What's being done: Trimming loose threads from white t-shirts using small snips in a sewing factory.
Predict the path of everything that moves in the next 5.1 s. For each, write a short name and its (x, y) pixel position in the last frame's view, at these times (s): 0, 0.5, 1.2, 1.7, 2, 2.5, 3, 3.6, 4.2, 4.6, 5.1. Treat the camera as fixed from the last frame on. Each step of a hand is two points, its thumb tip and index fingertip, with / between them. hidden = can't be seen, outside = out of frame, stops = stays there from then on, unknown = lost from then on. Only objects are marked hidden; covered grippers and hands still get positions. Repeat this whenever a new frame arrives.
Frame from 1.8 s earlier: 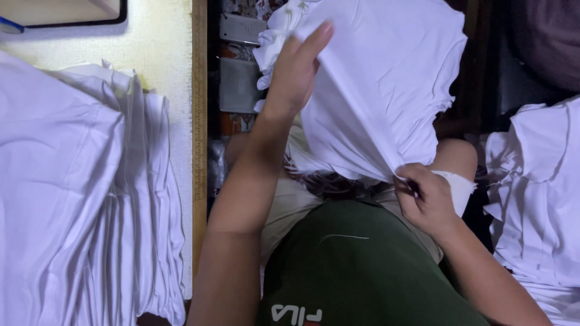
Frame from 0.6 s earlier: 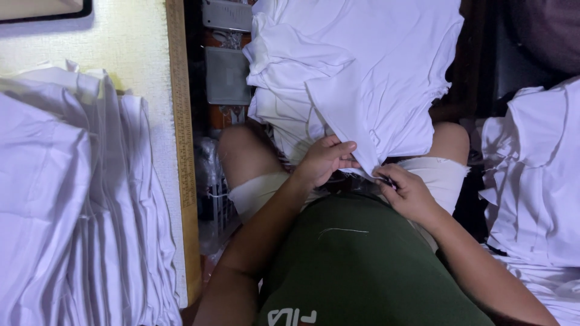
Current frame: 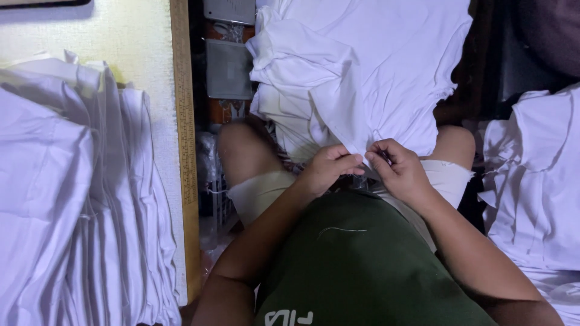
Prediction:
left hand: (362, 154)/(364, 155) (355, 146)/(355, 148) (354, 149)/(357, 151) (354, 147)/(358, 154) (346, 143)/(352, 148) (348, 134)/(348, 150) (349, 137)/(350, 154) (352, 142)/(354, 155) (353, 147)/(357, 160) (354, 154)/(359, 168) (355, 153)/(351, 174)

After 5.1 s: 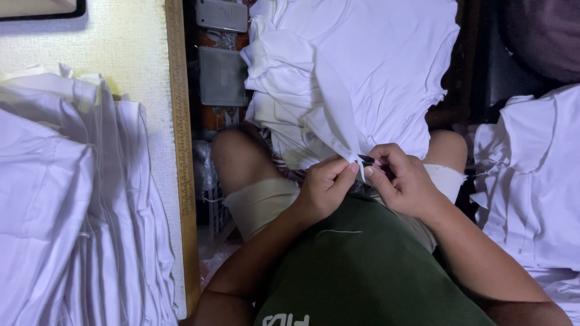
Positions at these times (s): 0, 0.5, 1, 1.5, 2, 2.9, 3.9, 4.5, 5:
white t-shirt: (369, 72) (368, 72) (369, 73) (368, 74) (371, 69) (372, 69) (361, 63) stops
small thread snips: (373, 162) (373, 162) (387, 160) (375, 153) (384, 156) (373, 158) stops
left hand: (353, 161)/(350, 182) (354, 163)/(346, 185) (353, 164)/(356, 176) (343, 147)/(350, 149) (342, 143)/(347, 150) (343, 146)/(343, 160) (344, 152)/(346, 163) (349, 160)/(354, 168) (350, 161)/(354, 171)
right hand: (369, 170)/(372, 159) (367, 170)/(372, 160) (369, 165)/(372, 142) (360, 153)/(360, 158) (382, 162)/(384, 147) (370, 164)/(371, 152) (365, 162)/(366, 155) stops

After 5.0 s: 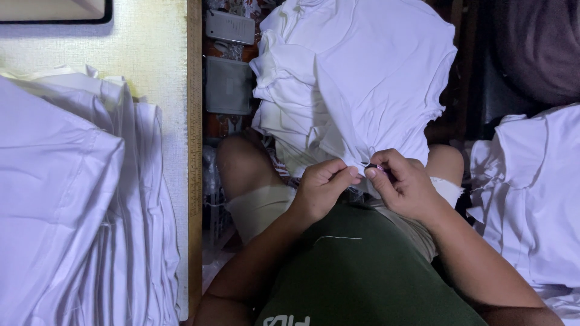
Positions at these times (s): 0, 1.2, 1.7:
small thread snips: (376, 168) (382, 156) (428, 157)
left hand: (356, 168)/(359, 177) (357, 170)/(361, 177) (357, 165)/(350, 167)
right hand: (371, 172)/(373, 166) (383, 159)/(379, 150) (407, 158)/(410, 147)

